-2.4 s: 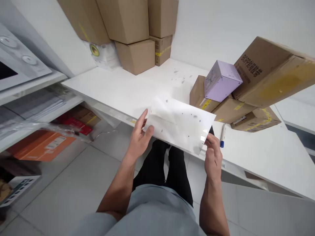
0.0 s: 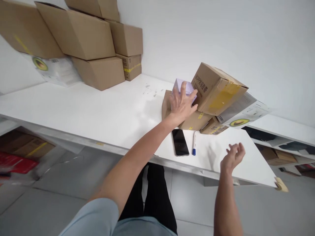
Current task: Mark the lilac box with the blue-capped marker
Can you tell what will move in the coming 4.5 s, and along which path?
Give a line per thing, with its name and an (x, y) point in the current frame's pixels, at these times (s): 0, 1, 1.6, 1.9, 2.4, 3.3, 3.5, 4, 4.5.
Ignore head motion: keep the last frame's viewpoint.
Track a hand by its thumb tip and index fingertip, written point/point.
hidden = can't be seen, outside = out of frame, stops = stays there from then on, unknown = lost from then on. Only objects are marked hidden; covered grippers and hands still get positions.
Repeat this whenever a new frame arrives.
lilac box: (184, 92) (135, 142) (138, 141) (141, 141) (146, 141) (156, 141) (156, 142) (156, 141) (155, 144)
blue-capped white marker: (194, 143) (194, 143) (194, 143) (194, 143) (194, 143) (218, 154) (216, 154) (175, 154) (171, 160)
left hand: (195, 105)/(195, 92) (126, 161)/(122, 146) (133, 159)/(117, 146) (139, 158)/(126, 147) (146, 163)/(140, 150) (154, 160)/(154, 150) (153, 159)/(153, 150) (154, 159)/(152, 151) (152, 165)/(150, 159)
right hand: (234, 145)/(239, 142) (211, 159)/(214, 158) (152, 145)/(153, 137) (156, 143)/(157, 136) (186, 144)/(189, 138) (215, 154)/(218, 149) (215, 153)/(217, 152) (168, 151)/(174, 143) (165, 157)/(171, 149)

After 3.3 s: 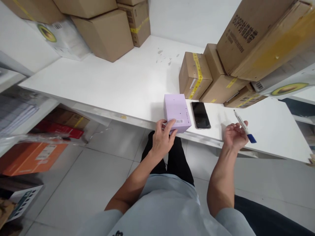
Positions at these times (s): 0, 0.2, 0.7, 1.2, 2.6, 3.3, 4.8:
lilac box: (177, 113) (177, 113) (177, 112) (176, 115) (174, 118) (175, 118) (168, 118)
blue-capped white marker: (245, 127) (245, 126) (199, 124) (195, 130) (194, 134) (193, 132) (185, 135)
left hand: (175, 130)/(175, 121) (175, 129)/(175, 121) (176, 130)/(174, 122) (174, 134)/(173, 129) (174, 138)/(171, 124) (173, 138)/(171, 124) (161, 135)/(162, 124)
right hand: (240, 127)/(245, 122) (243, 126)/(245, 125) (190, 121)/(197, 114) (187, 128)/(193, 120) (186, 134)/(193, 125) (185, 133)/(192, 123) (178, 135)/(181, 124)

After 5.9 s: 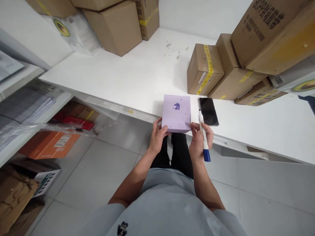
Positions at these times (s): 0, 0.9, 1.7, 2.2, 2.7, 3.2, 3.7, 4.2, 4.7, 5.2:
lilac box: (177, 113) (188, 108) (186, 102) (187, 102) (185, 100) (184, 101) (184, 100) (185, 101) (185, 102) (177, 105)
blue-capped white marker: (204, 135) (206, 130) (205, 117) (249, 80) (219, 74) (217, 75) (218, 75) (223, 75) (224, 75) (207, 96)
left hand: (166, 125)/(163, 119) (172, 128)/(163, 106) (182, 112)/(182, 104) (183, 110)/(185, 106) (184, 110)/(185, 105) (183, 110)/(184, 105) (183, 110)/(184, 105) (183, 111)/(184, 105) (186, 113)/(178, 78) (174, 119)/(165, 90)
right hand: (198, 132)/(201, 125) (198, 122)/(204, 114) (197, 113)/(204, 107) (220, 74)/(219, 80) (200, 73)/(199, 82) (197, 75)/(196, 84) (198, 75)/(196, 84) (204, 72)/(200, 82) (207, 70)/(202, 80) unknown

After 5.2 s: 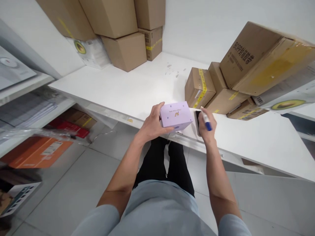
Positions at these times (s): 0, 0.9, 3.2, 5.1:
lilac box: (176, 116) (175, 117) (175, 130) hidden
blue-capped white marker: (202, 110) (188, 128) (188, 118) (188, 118)
left hand: (173, 129)/(166, 103) (172, 129)/(164, 105) (164, 154)/(157, 133) (174, 133)/(174, 130)

